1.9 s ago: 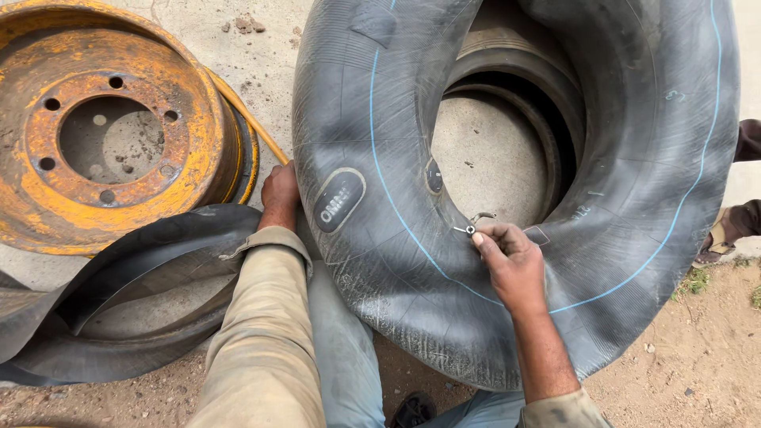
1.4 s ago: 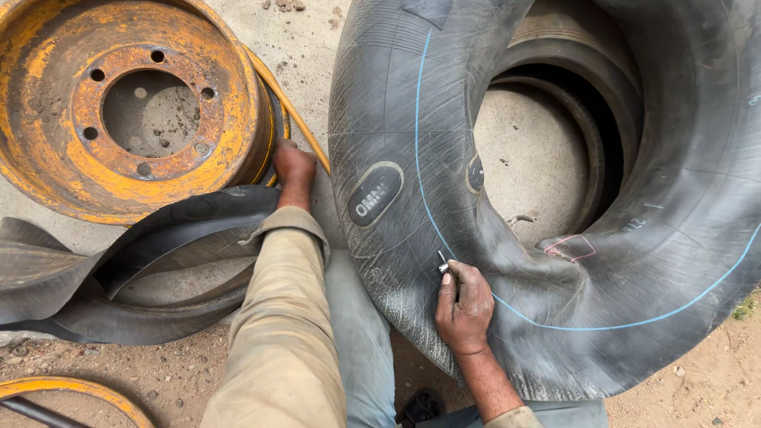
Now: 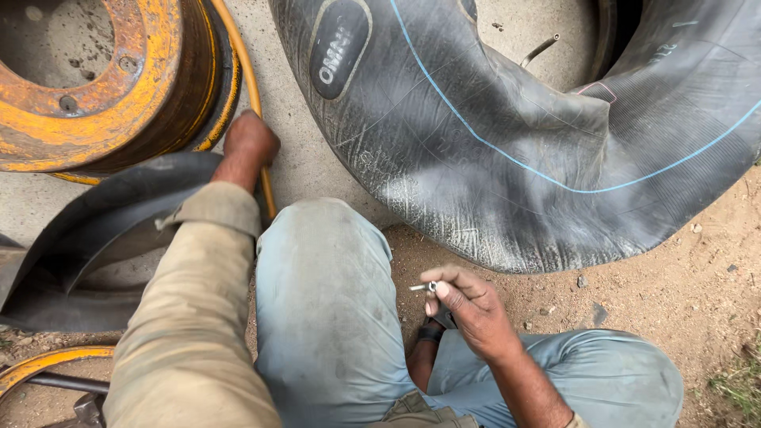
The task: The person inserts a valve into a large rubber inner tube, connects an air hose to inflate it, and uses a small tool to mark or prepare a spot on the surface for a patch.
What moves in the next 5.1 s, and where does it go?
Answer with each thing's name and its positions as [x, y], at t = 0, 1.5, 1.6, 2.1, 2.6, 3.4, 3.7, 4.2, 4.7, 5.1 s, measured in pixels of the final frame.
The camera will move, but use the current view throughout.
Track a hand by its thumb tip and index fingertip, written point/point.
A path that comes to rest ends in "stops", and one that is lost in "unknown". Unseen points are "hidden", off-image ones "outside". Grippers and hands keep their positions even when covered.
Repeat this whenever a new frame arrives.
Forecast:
orange air hose with metal nozzle: [250, 83] outside outside outside outside outside outside outside outside outside
left hand: [264, 135]/[253, 126] outside outside outside/[536, 48] [562, 31]/[529, 67] [577, 36]/[525, 83] [565, 34]/[527, 89] stops
right hand: [446, 279]/[432, 269] outside outside outside outside outside outside outside outside outside

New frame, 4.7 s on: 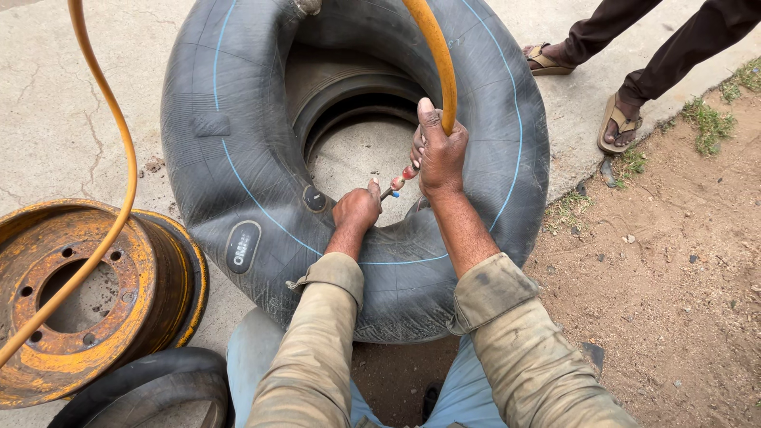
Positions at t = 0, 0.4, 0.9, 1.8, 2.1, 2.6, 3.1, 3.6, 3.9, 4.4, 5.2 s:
orange air hose with metal nozzle: [446, 77] [443, 80] [441, 71] [426, 65] [425, 67] [427, 66] [432, 61] [427, 53] [426, 49] [430, 40] [458, 32]
right hand: [426, 103]/[429, 137] [424, 106]/[428, 139] [427, 106]/[430, 137] [425, 102]/[426, 133] [424, 102]/[428, 133] [424, 99]/[428, 132] [423, 91]/[427, 122] [413, 83]/[420, 116] [410, 79]/[418, 112] [413, 68]/[418, 98] [430, 76]/[432, 111]

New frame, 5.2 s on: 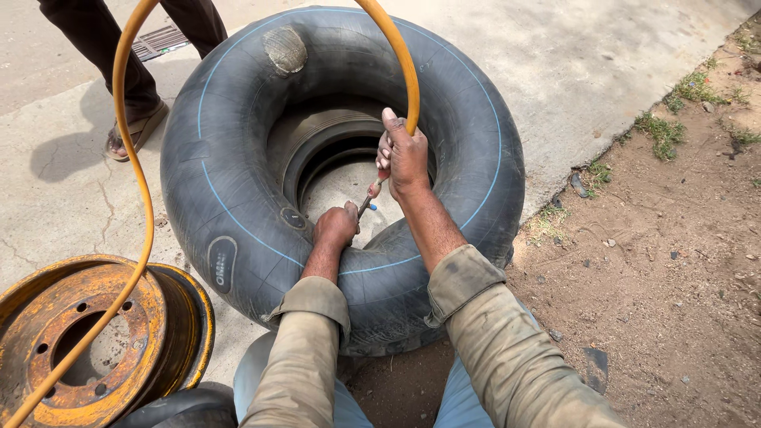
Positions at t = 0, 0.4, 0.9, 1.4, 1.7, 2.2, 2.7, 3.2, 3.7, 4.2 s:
orange air hose with metal nozzle: [409, 78] [455, 98] [436, 98] [425, 98] [449, 97] [438, 100] [429, 101] [427, 92] [427, 86] [432, 81]
left hand: [349, 204]/[355, 232] [353, 202]/[348, 219] [357, 199]/[358, 230] [362, 192]/[358, 225] [360, 190]/[355, 216] [362, 200]/[353, 227] [360, 196]/[350, 214] [359, 195]/[352, 218] stops
right hand: [388, 112]/[395, 139] [406, 140]/[407, 167] [379, 148]/[385, 175] [367, 145]/[380, 169] [376, 137]/[388, 164] [375, 143]/[384, 165] stops

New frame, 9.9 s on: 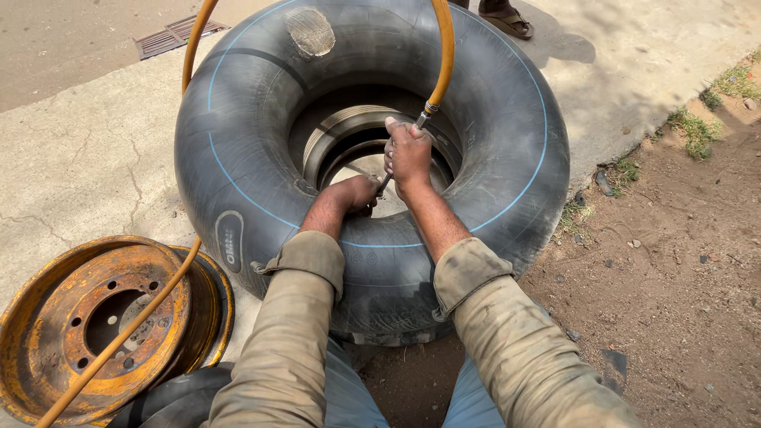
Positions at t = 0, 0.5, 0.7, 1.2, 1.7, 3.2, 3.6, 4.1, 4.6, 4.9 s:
left hand: [376, 192]/[377, 200] [382, 177]/[375, 202] [382, 177]/[373, 202] [379, 180]/[373, 192] [378, 178]/[374, 200] [381, 178]/[374, 199] [380, 175]/[375, 199] [380, 175]/[374, 198] [379, 175]/[372, 196] [375, 181]/[371, 194]

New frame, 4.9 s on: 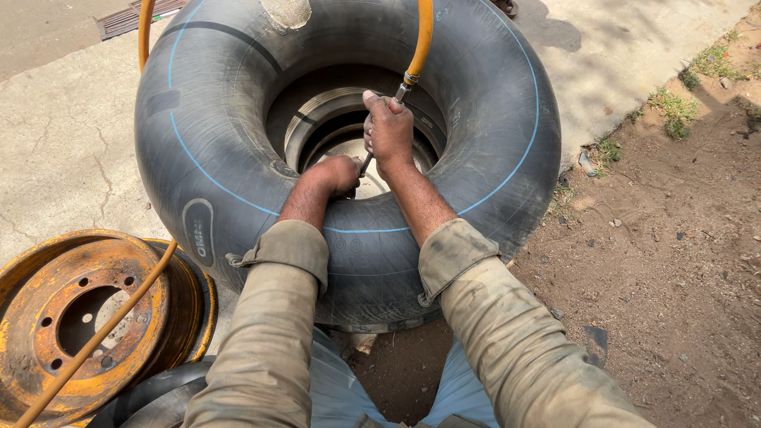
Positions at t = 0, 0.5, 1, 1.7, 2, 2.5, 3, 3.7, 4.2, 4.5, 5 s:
orange air hose with metal nozzle: [424, 36] [424, 36] [426, 35] [426, 36] [425, 34] [427, 35] [436, 36] [435, 48] [426, 55] [416, 63] [120, 344]

